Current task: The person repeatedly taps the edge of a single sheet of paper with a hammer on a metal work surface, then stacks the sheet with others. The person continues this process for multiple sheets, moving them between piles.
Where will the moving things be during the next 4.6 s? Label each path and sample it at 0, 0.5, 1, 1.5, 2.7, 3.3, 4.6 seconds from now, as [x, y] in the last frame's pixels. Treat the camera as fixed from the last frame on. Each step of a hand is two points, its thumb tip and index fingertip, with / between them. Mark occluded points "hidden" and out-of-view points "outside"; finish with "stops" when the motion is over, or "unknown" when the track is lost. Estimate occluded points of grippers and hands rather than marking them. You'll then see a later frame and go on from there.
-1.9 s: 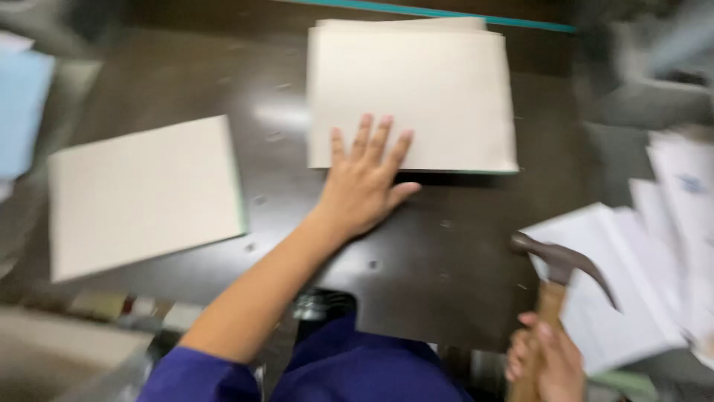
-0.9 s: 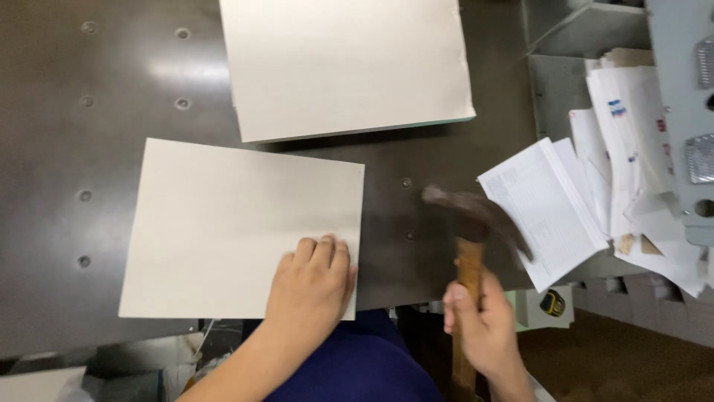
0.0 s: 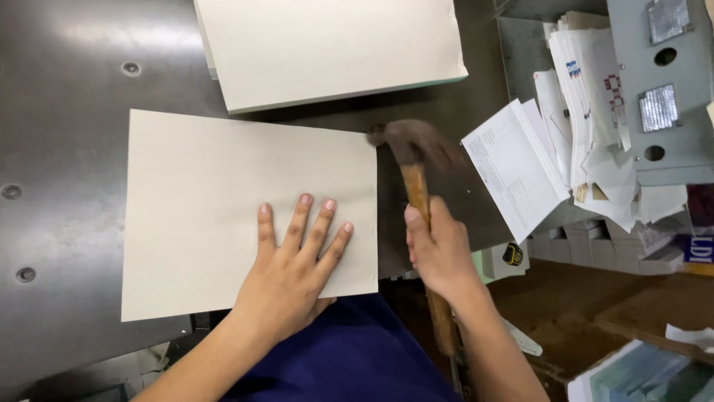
claw hammer with wooden handle: [417, 195] [444, 243] [437, 293] [453, 292] [490, 202] [468, 196] [459, 354]
cream paper pad with green spine: [252, 214] [254, 217] [250, 216] [269, 206] outside outside hidden
left hand: [330, 305]/[353, 223] [325, 301]/[352, 227] [333, 299]/[348, 219] [306, 274]/[339, 227] [166, 192]/[157, 83] [328, 35]/outside outside/[684, 316]
right hand: [410, 209]/[415, 218] [429, 270]/[426, 264] [427, 308]/[427, 294] [444, 319]/[441, 307] [488, 217]/[469, 212] [469, 218]/[449, 212] [446, 386]/[448, 388]

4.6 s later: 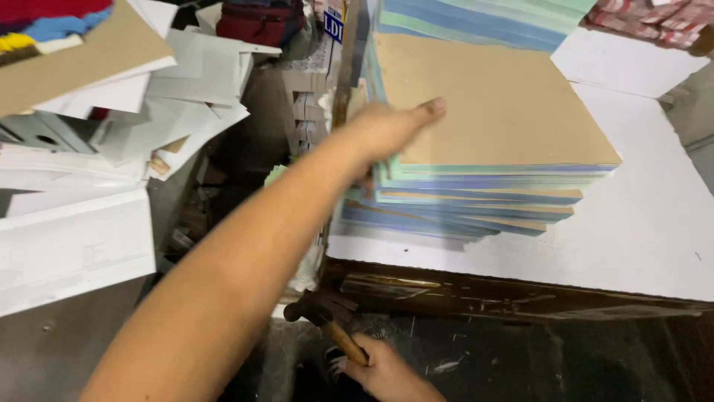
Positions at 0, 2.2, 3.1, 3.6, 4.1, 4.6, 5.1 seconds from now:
claw hammer with wooden handle: [332, 325] [185, 214] [34, 310] [58, 315] [50, 272] [14, 279] outside
cream paper pad with green spine: [485, 103] outside outside outside outside outside outside
stack of cream paper pads with green spines: [485, 128] outside outside stops
left hand: [442, 92]/[393, 121] outside outside unknown
right hand: [341, 362]/[348, 358] [220, 255]/[215, 242] [82, 338]/[71, 328] [106, 341]/[84, 332] [71, 302]/[72, 298] [29, 310]/[51, 291] [17, 323]/[45, 308]

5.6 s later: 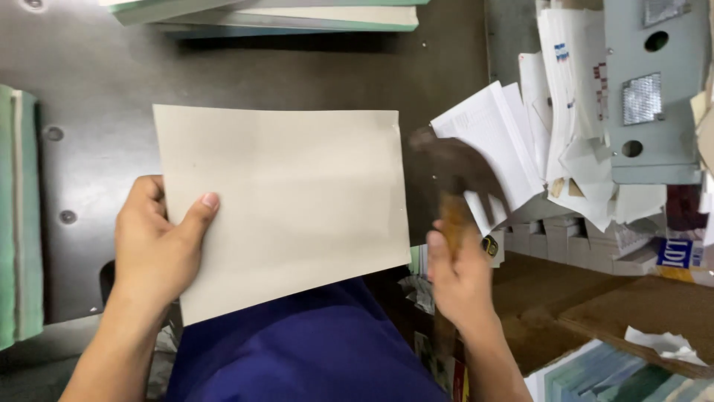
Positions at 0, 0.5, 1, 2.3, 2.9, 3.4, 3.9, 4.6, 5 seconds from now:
claw hammer with wooden handle: [453, 210] [450, 202] [454, 241] [468, 292] [449, 247] [458, 218] [453, 189] [451, 203] [449, 214]
cream paper pad with green spine: [284, 203] [279, 201] [276, 198] [269, 182] [272, 181] outside outside stops
cream paper pad with green spine: hidden hidden hidden hidden outside outside outside outside [309, 200]
left hand: [209, 196]/[185, 186] [209, 193]/[184, 185] [204, 194]/[180, 185] [199, 186]/[173, 179] [201, 205]/[163, 176] outside outside [52, 249]/outside [306, 172]/[275, 139]
right hand: [435, 231]/[436, 227] [429, 233]/[431, 233] [438, 262]/[441, 258] [442, 309]/[446, 301] [435, 273]/[433, 263] [441, 243]/[435, 233] [437, 218]/[431, 212] [436, 224]/[427, 219] [438, 234]/[428, 226]

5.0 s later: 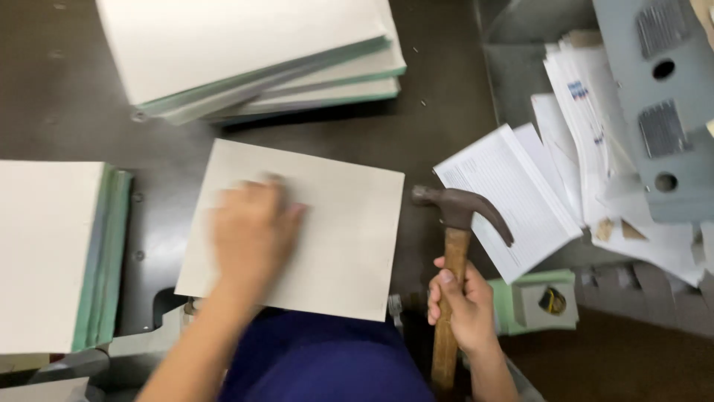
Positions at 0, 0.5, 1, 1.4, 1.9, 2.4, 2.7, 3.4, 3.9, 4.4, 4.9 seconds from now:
claw hammer with wooden handle: [456, 248] [439, 250] [436, 211] [424, 222] [436, 262] [469, 297] [459, 312] [483, 310] [445, 321] [466, 294] [460, 245]
cream paper pad with green spine: [296, 232] [301, 269] [293, 261] [290, 264] [289, 265] [288, 260] [291, 260] [289, 240] [288, 238] [281, 238] [204, 87]
left hand: [307, 211]/[279, 185] [237, 314]/[211, 311] [231, 299]/[226, 291] [230, 296]/[228, 279] [231, 292]/[226, 280] [230, 291]/[225, 280] [232, 289]/[226, 280] [232, 272]/[225, 262] [230, 267]/[223, 257] [226, 280]/[217, 252] [79, 118]/[90, 52]
right hand: [445, 269]/[437, 261] [427, 274]/[432, 263] [421, 237]/[427, 249] [409, 239]/[419, 259] [425, 289]/[429, 296] [440, 316]/[440, 313] [442, 336]/[442, 338] [458, 331]/[455, 326] [444, 343]/[449, 344] [455, 319]/[453, 322] [449, 265]/[436, 268]

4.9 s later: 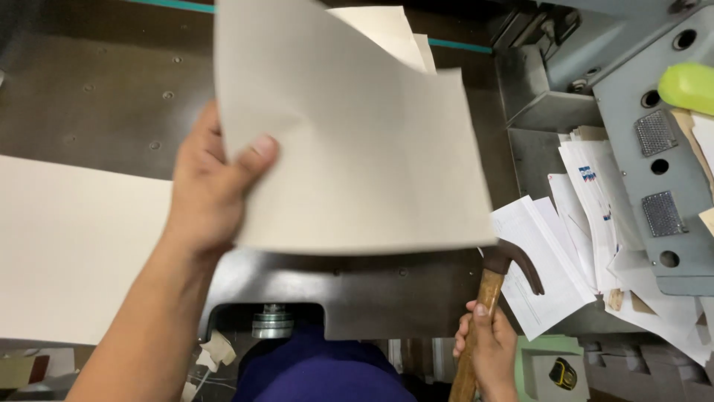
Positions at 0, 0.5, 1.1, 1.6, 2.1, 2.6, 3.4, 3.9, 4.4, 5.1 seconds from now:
claw hammer with wooden handle: [491, 288] [495, 278] [474, 271] [470, 284] [470, 260] [458, 260] [461, 283] [451, 295] [459, 314] [476, 322]
cream paper pad with green spine: [346, 140] [312, 122] stops
cream paper pad with green spine: [73, 246] [73, 246] [129, 226] [348, 242] [341, 267] [347, 274] [335, 270] [335, 275] [329, 263] [328, 263]
left hand: [283, 151]/[284, 113] [214, 89]/[183, 87] [190, 251]/[167, 253] [295, 258]/[257, 230] [280, 312]/[258, 311] [283, 306]/[273, 313] [276, 299]/[282, 303] [276, 300]/[283, 298] [277, 296]/[283, 293] [275, 295]/[281, 292]
right hand: [481, 305]/[468, 308] [488, 296]/[474, 303] [472, 287]/[459, 295] [465, 299]/[456, 302] [459, 281]/[462, 286] [451, 276]/[462, 286] [452, 308]/[455, 318] [447, 312]/[453, 316] [450, 341]/[456, 345] [463, 345]/[461, 343]

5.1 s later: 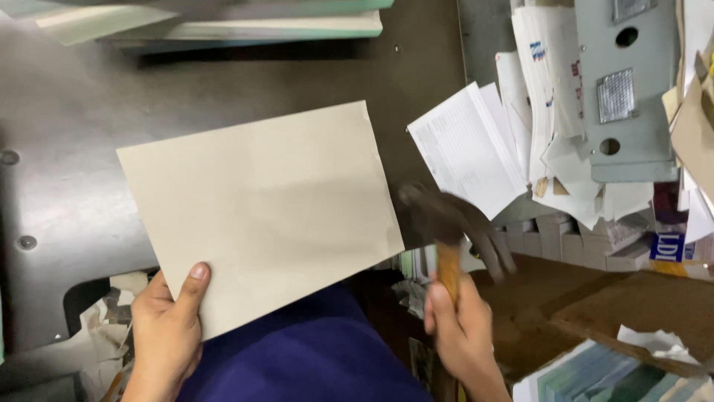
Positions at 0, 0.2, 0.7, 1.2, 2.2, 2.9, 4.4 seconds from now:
claw hammer with wooden handle: [448, 259] [451, 298] [457, 281] [468, 235] [437, 223] [442, 215] [454, 252]
cream paper pad with green spine: [268, 214] [269, 217] [271, 214] [292, 99] outside stops
cream paper pad with green spine: outside outside outside outside outside [290, 232] [279, 231]
left hand: [201, 268]/[210, 257] [202, 268]/[211, 258] [220, 279]/[215, 264] [98, 171]/[119, 148] [29, 263]/outside [217, 266]/[164, 273] [206, 275]/[210, 266]
right hand: [437, 287]/[432, 281] [445, 321]/[441, 315] [448, 306]/[442, 300] [456, 254]/[442, 253] [433, 243]/[419, 245] [434, 238]/[425, 236] [438, 277]/[433, 272]

